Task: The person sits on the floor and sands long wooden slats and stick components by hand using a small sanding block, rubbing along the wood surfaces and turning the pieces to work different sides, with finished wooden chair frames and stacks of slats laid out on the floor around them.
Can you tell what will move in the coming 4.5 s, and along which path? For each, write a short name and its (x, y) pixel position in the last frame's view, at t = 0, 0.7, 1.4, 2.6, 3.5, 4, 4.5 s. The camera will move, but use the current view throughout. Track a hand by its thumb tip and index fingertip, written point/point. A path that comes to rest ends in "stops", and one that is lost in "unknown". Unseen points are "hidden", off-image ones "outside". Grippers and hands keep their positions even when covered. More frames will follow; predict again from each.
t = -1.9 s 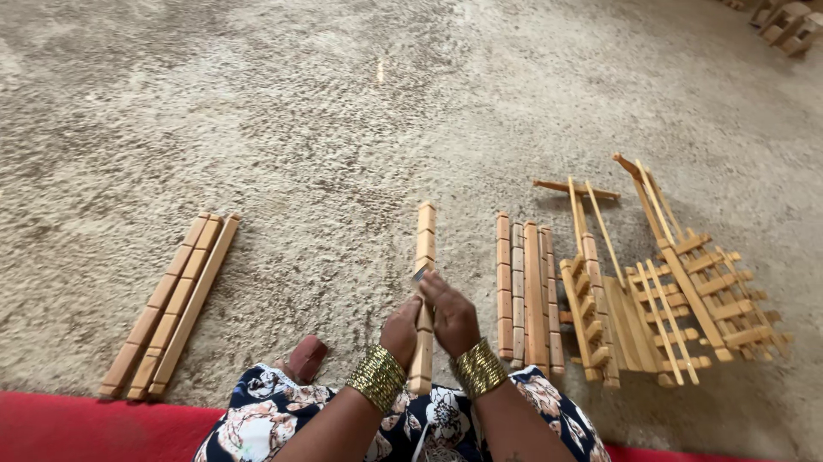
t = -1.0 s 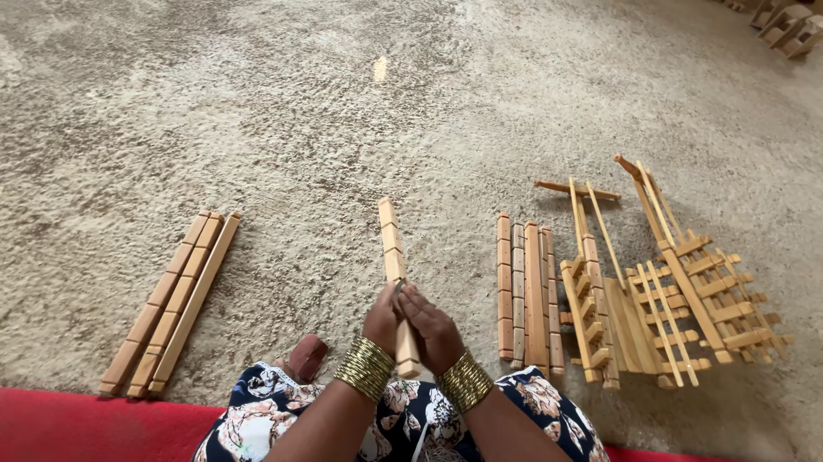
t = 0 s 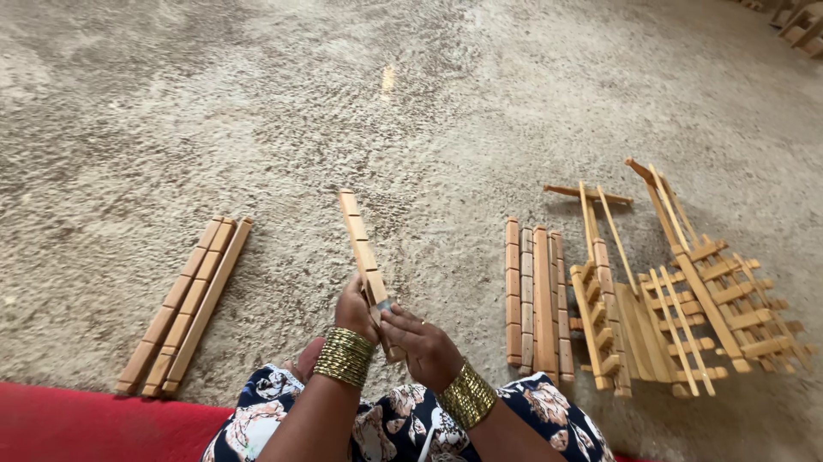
grooved wooden slat: (369, 271) (389, 273) (408, 283) (361, 249) (408, 277) (398, 273) (405, 278)
small piece of sandpaper: (383, 307) (393, 300) (411, 288) (410, 321) (435, 299) (408, 298) (405, 303)
left hand: (360, 274)/(380, 279) (383, 282)/(403, 285) (398, 294)/(417, 292) (357, 267)/(351, 251) (404, 287)/(399, 270) (390, 277)/(395, 262) (389, 286)/(404, 279)
right hand: (399, 333)/(383, 326) (402, 325)/(390, 319) (420, 316)/(406, 305) (425, 317)/(413, 315) (444, 305)/(444, 283) (414, 328)/(406, 317) (410, 312)/(403, 301)

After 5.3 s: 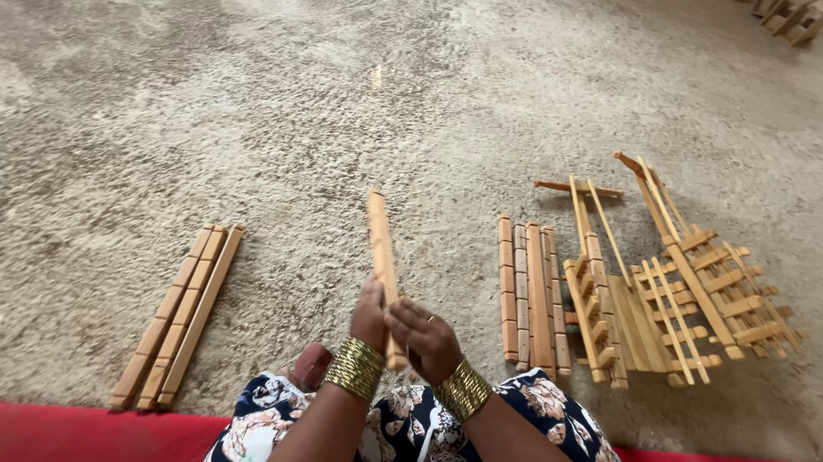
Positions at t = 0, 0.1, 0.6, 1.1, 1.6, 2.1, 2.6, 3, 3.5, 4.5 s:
grooved wooden slat: (386, 275) (368, 271) (422, 296) (383, 278) (374, 279) (425, 300) (360, 267) (409, 290) (404, 286) (378, 274)
small piece of sandpaper: (391, 314) (385, 319) (425, 289) (425, 290) (424, 291) (424, 292) (377, 328) (413, 297) hidden hidden
left hand: (377, 288)/(388, 285) (364, 279)/(369, 271) (412, 305)/(419, 295) (379, 290)/(382, 284) (375, 284)/(372, 273) (429, 307)/(427, 288) (360, 269)/(363, 267) (397, 297)/(414, 307) (396, 290)/(412, 285) (376, 279)/(373, 262)
right hand: (393, 325)/(385, 315) (395, 337)/(384, 329) (431, 301)/(424, 292) (402, 316)/(393, 310) (390, 332)/(383, 320) (438, 296)/(425, 284) (392, 342)/(378, 336) (425, 300)/(414, 294) (408, 313)/(402, 304) (396, 321)/(385, 316)

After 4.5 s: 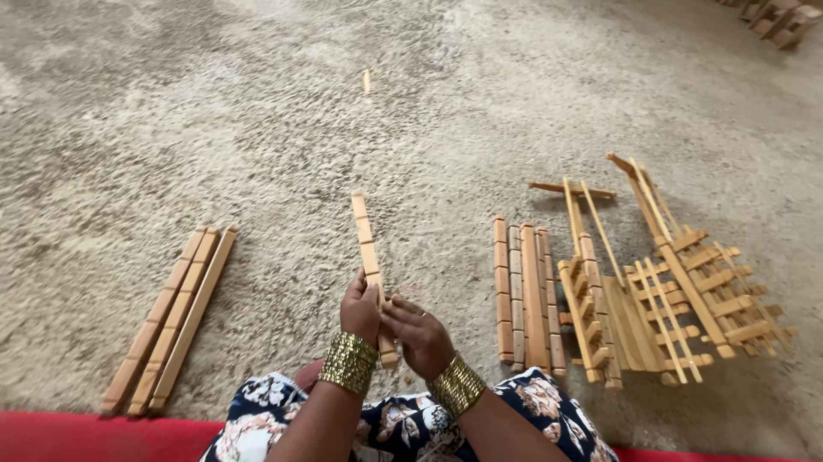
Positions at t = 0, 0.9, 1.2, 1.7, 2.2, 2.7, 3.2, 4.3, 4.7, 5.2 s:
grooved wooden slat: (373, 276) (362, 268) (417, 292) (374, 275) (365, 274) (378, 268) (359, 263) (384, 267) (382, 268) (375, 271)
small piece of sandpaper: hidden hidden (429, 308) (403, 315) (376, 321) hidden hidden hidden (397, 304) (403, 299)
left hand: (371, 281)/(368, 264) (354, 273)/(375, 269) (404, 304)/(417, 301) (366, 289)/(380, 282) (361, 280)/(371, 271) (368, 287)/(380, 267) (359, 282)/(368, 272) (372, 280)/(393, 285) (382, 280)/(382, 258) (367, 283)/(376, 269)
right hand: (391, 322)/(380, 317) (382, 337)/(375, 333) (431, 297)/(419, 288) (395, 321)/(383, 323) (389, 332)/(378, 329) (396, 324)/(386, 319) (399, 325)/(386, 331) (402, 320)/(391, 314) (413, 316)/(400, 305) (394, 324)/(383, 318)

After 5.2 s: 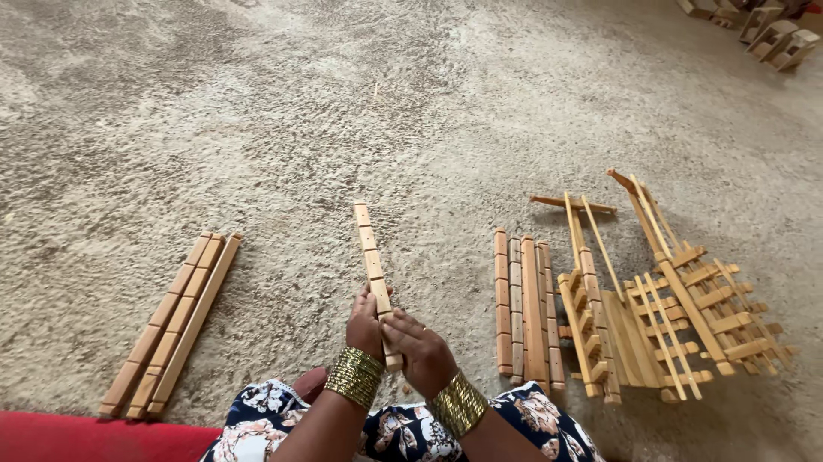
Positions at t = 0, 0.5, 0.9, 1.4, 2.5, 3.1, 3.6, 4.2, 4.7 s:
grooved wooden slat: (377, 281) (396, 285) (374, 280) (412, 299) (391, 297) (422, 307) (430, 318) (425, 312) (377, 283)
small piece of sandpaper: (404, 310) (409, 306) (411, 305) (414, 304) (391, 311) (416, 300) (436, 291) (428, 290) (424, 295)
left hand: (369, 292)/(378, 279) (391, 303)/(395, 285) (367, 292)/(380, 288) (400, 309)/(417, 323) (391, 306)/(397, 315) (408, 318)/(423, 324) (433, 334)/(434, 330) (432, 355)/(421, 330) (349, 283)/(382, 295)
right hand: (394, 334)/(384, 328) (420, 316)/(409, 307) (395, 334)/(385, 327) (431, 308)/(418, 300) (402, 321)/(393, 313) (445, 292)/(434, 294) (445, 301)/(434, 290) (442, 298)/(425, 290) (400, 341)/(381, 333)

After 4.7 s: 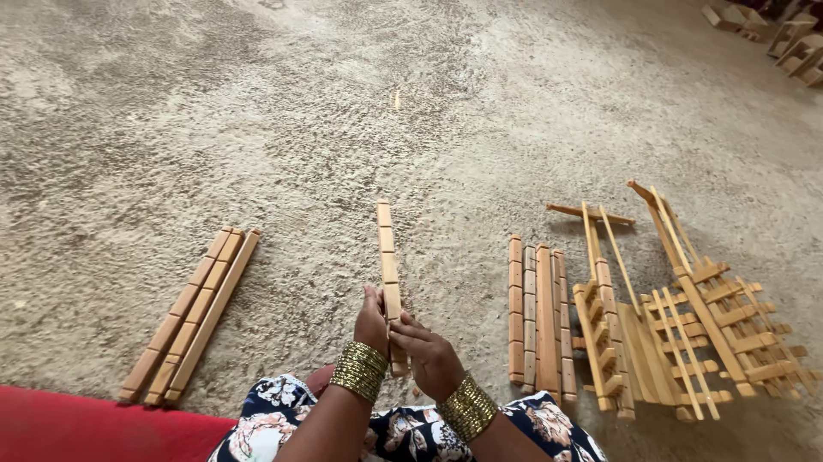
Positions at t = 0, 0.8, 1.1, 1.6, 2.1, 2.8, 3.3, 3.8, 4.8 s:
grooved wooden slat: (391, 285) (428, 284) (427, 286) (434, 292) (432, 292) (382, 267) (396, 272) (423, 301) (429, 324)
left hand: (363, 283)/(396, 297) (412, 305)/(420, 294) (412, 307)/(420, 294) (423, 313)/(427, 300) (418, 311)/(427, 300) (369, 287)/(391, 290) (382, 291)/(403, 297) (411, 308)/(427, 321) (417, 316)/(430, 335)
right hand: (412, 344)/(394, 334) (446, 311)/(434, 301) (452, 313)/(443, 296) (447, 310)/(444, 300) (444, 308)/(440, 302) (399, 346)/(379, 342) (407, 338)/(396, 331) (439, 309)/(427, 302) (450, 303)/(444, 286)

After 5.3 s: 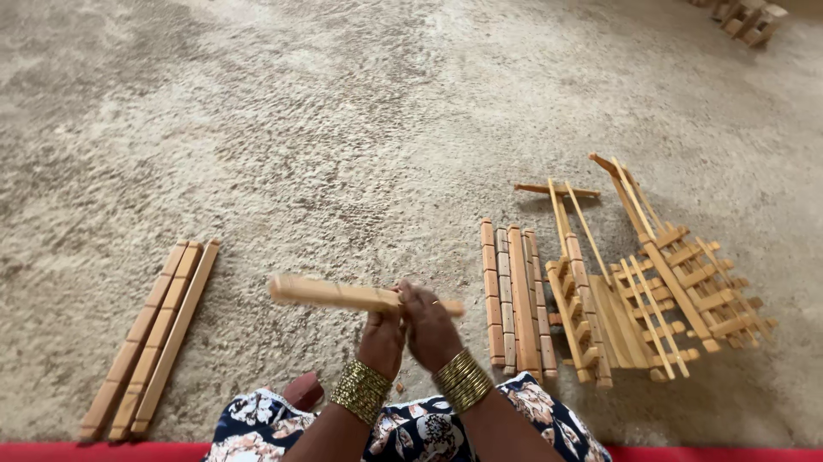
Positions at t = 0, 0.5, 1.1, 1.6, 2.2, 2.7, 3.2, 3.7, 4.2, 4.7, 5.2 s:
grooved wooden slat: (368, 299) (324, 283) (311, 294) (304, 300) (308, 302) (333, 299) (343, 294) (317, 291) (285, 291) (319, 297) (346, 298)
small piece of sandpaper: hidden hidden (398, 294) (404, 295) (404, 292) hidden hidden hidden (394, 306) (367, 316) (369, 318)
left hand: (388, 301)/(403, 293) (344, 290)/(354, 281) (329, 295)/(347, 285) (306, 297)/(332, 288) (314, 297)/(336, 291) (328, 303)/(347, 293) (339, 301)/(376, 292) (300, 299)/(326, 285) (267, 301)/(295, 283) (295, 306)/(325, 291) (326, 303)/(367, 290)
right hand: (407, 306)/(401, 282) (415, 314)/(402, 295) (416, 314)/(394, 289) (418, 312)/(406, 289) (418, 307)/(406, 284) (398, 323)/(385, 302) (380, 329)/(372, 303) (393, 331)/(381, 314) (404, 322)/(392, 297) (388, 329)/(374, 305) (380, 334)/(379, 306)

